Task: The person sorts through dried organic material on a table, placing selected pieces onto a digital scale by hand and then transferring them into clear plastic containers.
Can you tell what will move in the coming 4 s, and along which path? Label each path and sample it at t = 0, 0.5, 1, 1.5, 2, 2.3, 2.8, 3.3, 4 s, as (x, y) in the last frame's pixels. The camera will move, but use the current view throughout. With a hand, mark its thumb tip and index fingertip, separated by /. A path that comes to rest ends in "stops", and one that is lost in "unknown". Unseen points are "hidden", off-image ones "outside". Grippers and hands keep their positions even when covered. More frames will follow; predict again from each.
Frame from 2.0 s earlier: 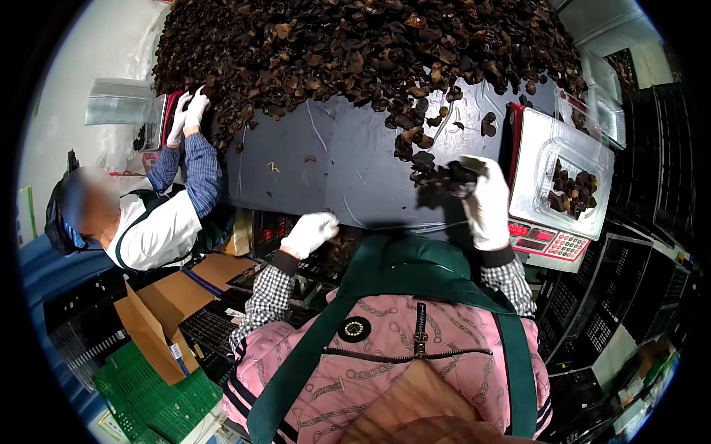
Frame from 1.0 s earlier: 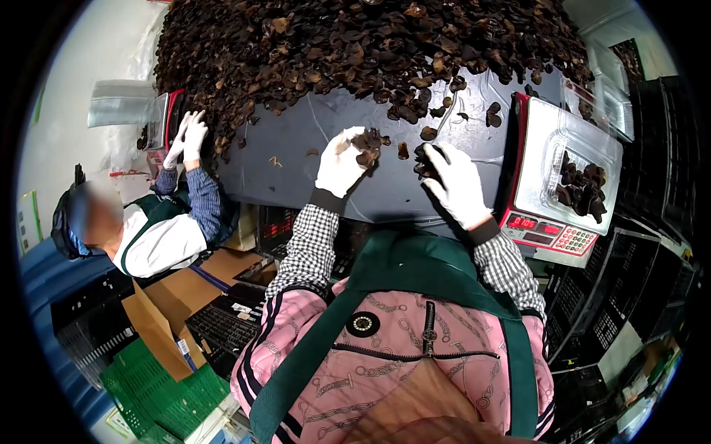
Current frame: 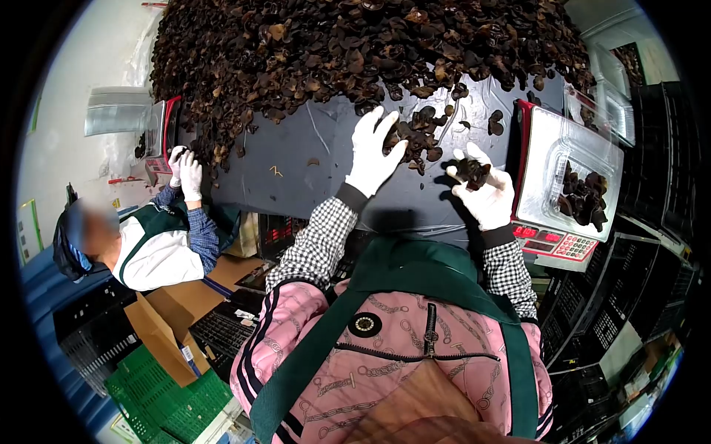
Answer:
handful of dark wood ear mushrooms: (472, 172) (442, 126) (434, 150) (416, 136) (424, 160) (415, 168) (418, 172) (547, 200) hidden
handful of brown wood ear mushrooms: hidden hidden hidden (394, 167) (394, 167) (393, 165) (387, 169) (416, 139) (593, 201)
left hand: (403, 145)/(396, 116) (408, 143)/(406, 138) (384, 116)/(369, 99) (393, 128)/(390, 114) (365, 169)/(361, 148) (405, 193)/(396, 139) (396, 182)/(390, 167) (433, 144)/(427, 131) (595, 211)/(602, 180)
right hand: (496, 172)/(471, 149) (444, 126)/(444, 116) (436, 158)/(437, 144) (417, 143)/(417, 128) (423, 165)/(423, 148) (413, 175)/(413, 157) (416, 177)/(417, 166) (542, 201)/(552, 187) (613, 213)/(622, 183)

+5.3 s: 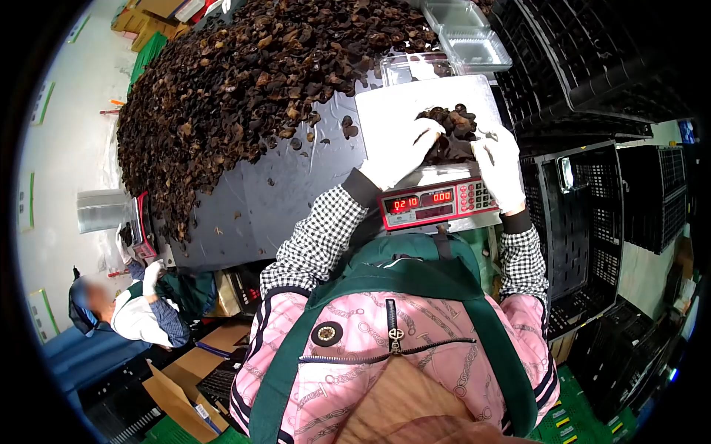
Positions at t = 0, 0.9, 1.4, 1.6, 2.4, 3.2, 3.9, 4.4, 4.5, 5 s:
small clump of wood ear mushrooms: hidden hidden hidden hidden hidden (404, 126) (361, 106) (339, 120) (337, 125) (447, 252)
left hand: (437, 138)/(437, 133) (443, 149)/(447, 123) (377, 136)/(385, 118) (364, 143)/(374, 129) (412, 179)/(420, 171) (402, 128)/(408, 120) (346, 88)/(365, 84) (333, 100)/(347, 97) (323, 103)/(341, 100) (456, 251)/(467, 223)
right hand: (475, 148)/(480, 144) (483, 143)/(494, 119) (454, 230)/(461, 229) (443, 234)/(451, 231) (437, 200)/(440, 189) (464, 114)/(469, 101) (471, 238)/(458, 234) (496, 268)/(491, 269) (505, 245)/(496, 244) (460, 232)/(430, 230)

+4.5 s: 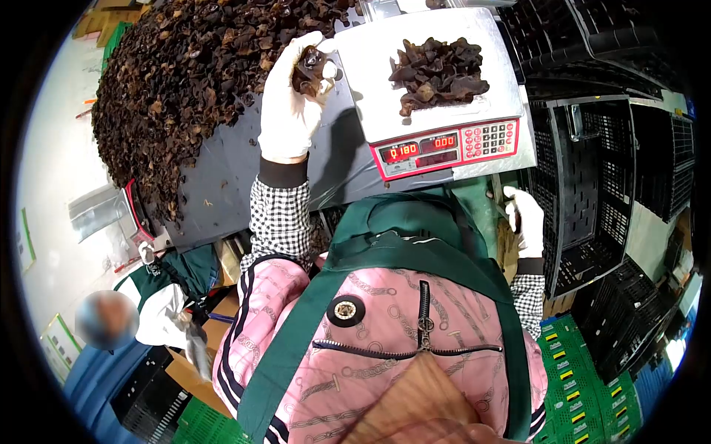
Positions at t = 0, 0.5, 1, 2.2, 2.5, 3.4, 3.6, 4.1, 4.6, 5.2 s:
clear plastic clamshell container: (438, 73) (438, 73) (438, 73) (435, 73) (438, 75) (437, 77) (437, 75) (472, 79) (599, 156) (575, 161)
small clump of wood ear mushrooms: (310, 70) (456, 211) (498, 183) (533, 128) (514, 125) hidden hidden hidden hidden hidden
left hand: (289, 47)/(312, 40) (468, 215)/(480, 181) (372, 92)/(375, 73) outside (383, 3)/outside (400, 113)/(392, 92) (401, 112)/(395, 92) (444, 121)/(436, 97) (585, 174)/(584, 140) (485, 4)/outside
right hand: (517, 195)/(506, 193) (470, 186)/(434, 181) (507, 153)/(487, 173) (546, 96)/(528, 103) (518, 93)/(508, 100) (490, 99)/(484, 102) (490, 99)/(483, 100) (500, 122)/(489, 140) (603, 188)/(595, 190) (588, 175)/(585, 175)

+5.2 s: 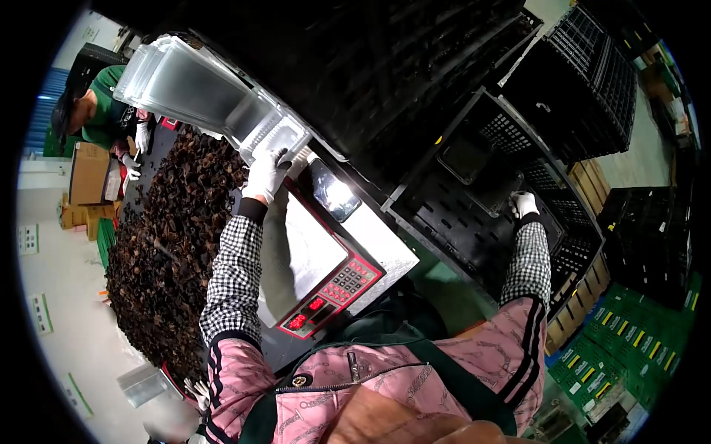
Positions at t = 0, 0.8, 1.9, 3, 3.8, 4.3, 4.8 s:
clear plastic clamshell container: (276, 139) (280, 137) (279, 261) (268, 274) (280, 270) stops
left hand: (286, 162)/(283, 148) (277, 136)/(282, 131) (237, 281)/(232, 274) (214, 243)/(205, 227) (216, 332)/(212, 328) (232, 276)/(233, 270) (232, 326)/(229, 318)
right hand: (511, 192)/(510, 195) (507, 193)/(503, 192) (252, 292)/(238, 273) (237, 332)/(230, 324) (238, 317)/(230, 309) (255, 309)/(255, 307) (254, 314)/(249, 306)

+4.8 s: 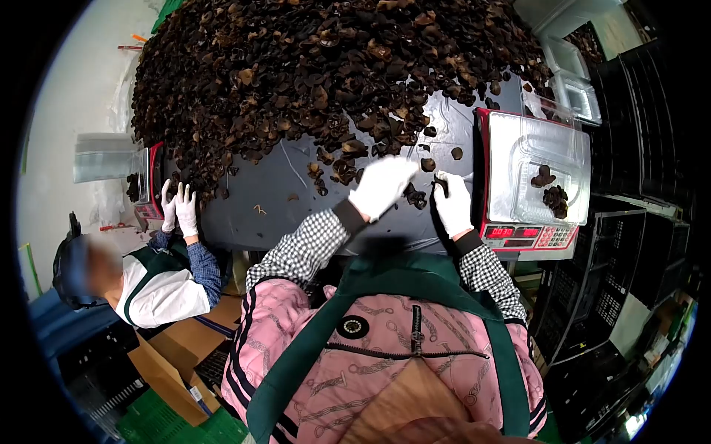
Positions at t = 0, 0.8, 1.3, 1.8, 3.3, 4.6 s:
handful of dark wood ear mushrooms: (440, 186) (445, 221) (445, 222) (560, 201) hidden hidden
handful of dark wood ear mushrooms: hidden hidden hidden hidden (414, 197) (431, 221)
left hand: (406, 176)/(415, 166) (434, 194)/(437, 184) (399, 143)/(411, 129) (458, 166)/(469, 147) (389, 209)/(392, 201) (395, 197)/(389, 179)
right hand: (437, 184)/(439, 172) (449, 200)/(438, 201) (448, 203)/(439, 204) (574, 185)/(579, 182) (422, 212)/(422, 181) (430, 215)/(427, 209)

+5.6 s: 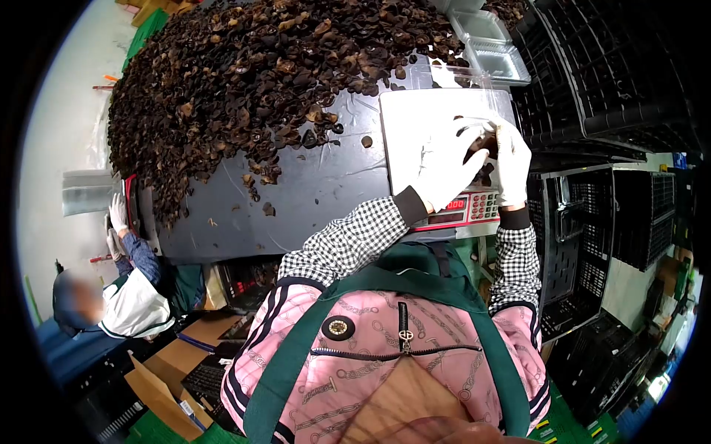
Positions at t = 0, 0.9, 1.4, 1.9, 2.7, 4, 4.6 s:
left hand: (480, 152)/(477, 131) (324, 129)/(327, 109) (301, 154)/(306, 141) (309, 139)/(313, 127) (294, 167)/(295, 157) (373, 161)/(374, 149) (456, 163)/(462, 142)
right hand: (501, 128)/(495, 119) (459, 174)/(456, 153) (355, 208)/(349, 198) (357, 202)/(351, 194) (348, 168)/(346, 160) (375, 217)/(370, 204) (506, 151)/(503, 133)

